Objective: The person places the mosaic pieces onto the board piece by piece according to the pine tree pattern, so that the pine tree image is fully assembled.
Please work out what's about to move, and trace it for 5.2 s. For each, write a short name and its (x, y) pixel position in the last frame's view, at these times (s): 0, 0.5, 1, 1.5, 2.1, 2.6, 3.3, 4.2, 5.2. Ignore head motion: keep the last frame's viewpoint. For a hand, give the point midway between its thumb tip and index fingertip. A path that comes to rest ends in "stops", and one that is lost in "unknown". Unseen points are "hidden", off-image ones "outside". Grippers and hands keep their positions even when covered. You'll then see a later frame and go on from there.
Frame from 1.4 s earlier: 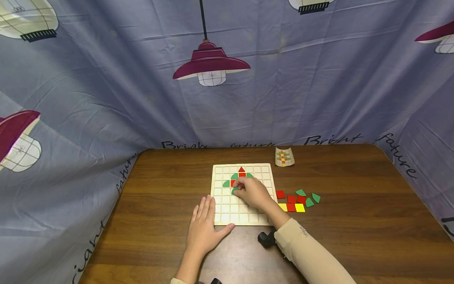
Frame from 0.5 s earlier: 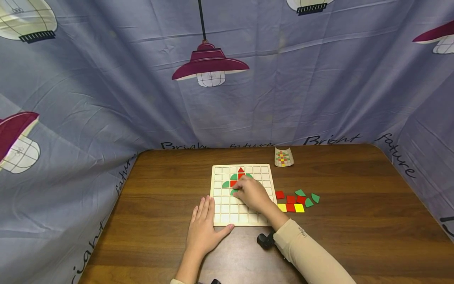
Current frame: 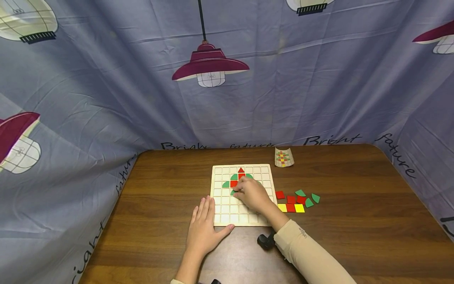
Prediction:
red square tile: (280, 195) (280, 195) (280, 195) (280, 195) (281, 192) (263, 187) (243, 191) stops
right hand: (237, 194) (245, 192) (277, 189) (286, 193) (286, 193) (269, 188) (248, 193) (246, 193) (247, 196)

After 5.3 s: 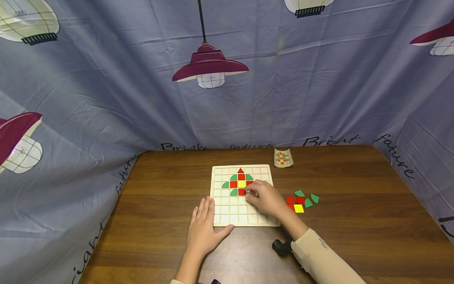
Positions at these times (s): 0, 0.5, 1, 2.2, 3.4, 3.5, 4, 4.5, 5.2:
green quarter-circle tile: (314, 199) (314, 199) hidden (299, 188) (255, 188) (254, 188) (251, 191) stops
right hand: (249, 196) (279, 194) (313, 193) (305, 190) (257, 191) (256, 192) stops

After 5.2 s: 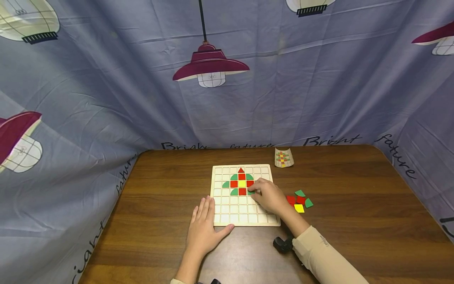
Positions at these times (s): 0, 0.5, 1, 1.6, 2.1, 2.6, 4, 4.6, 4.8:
green quarter-circle tile: (309, 204) (309, 204) (309, 204) (309, 201) (299, 195) (257, 194) (224, 202) stops
right hand: (254, 194) (275, 189) (310, 199) (311, 204) (302, 198) (261, 197) (226, 203) stops

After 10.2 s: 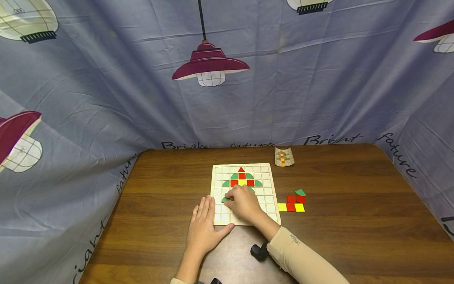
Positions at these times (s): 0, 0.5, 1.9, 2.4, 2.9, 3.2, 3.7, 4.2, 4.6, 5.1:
red square tile: (291, 199) (291, 199) (291, 199) (291, 199) (291, 199) (291, 199) (293, 197) (293, 197) (292, 196) (260, 194)
right hand: (229, 201) (228, 202) (229, 197) (240, 195) (271, 192) (289, 194) (295, 198) (294, 199) (293, 197) (261, 197)

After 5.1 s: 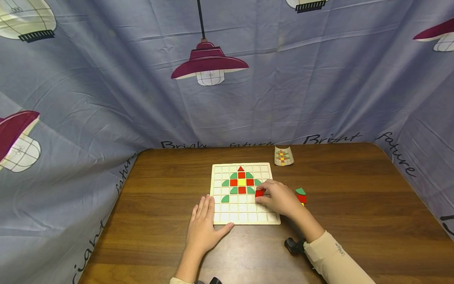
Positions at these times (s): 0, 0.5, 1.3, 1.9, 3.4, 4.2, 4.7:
red square tile: (260, 193) (236, 198) stops
right hand: (261, 196) (237, 202) (235, 202) (234, 201) (267, 199) (302, 209) (302, 210)

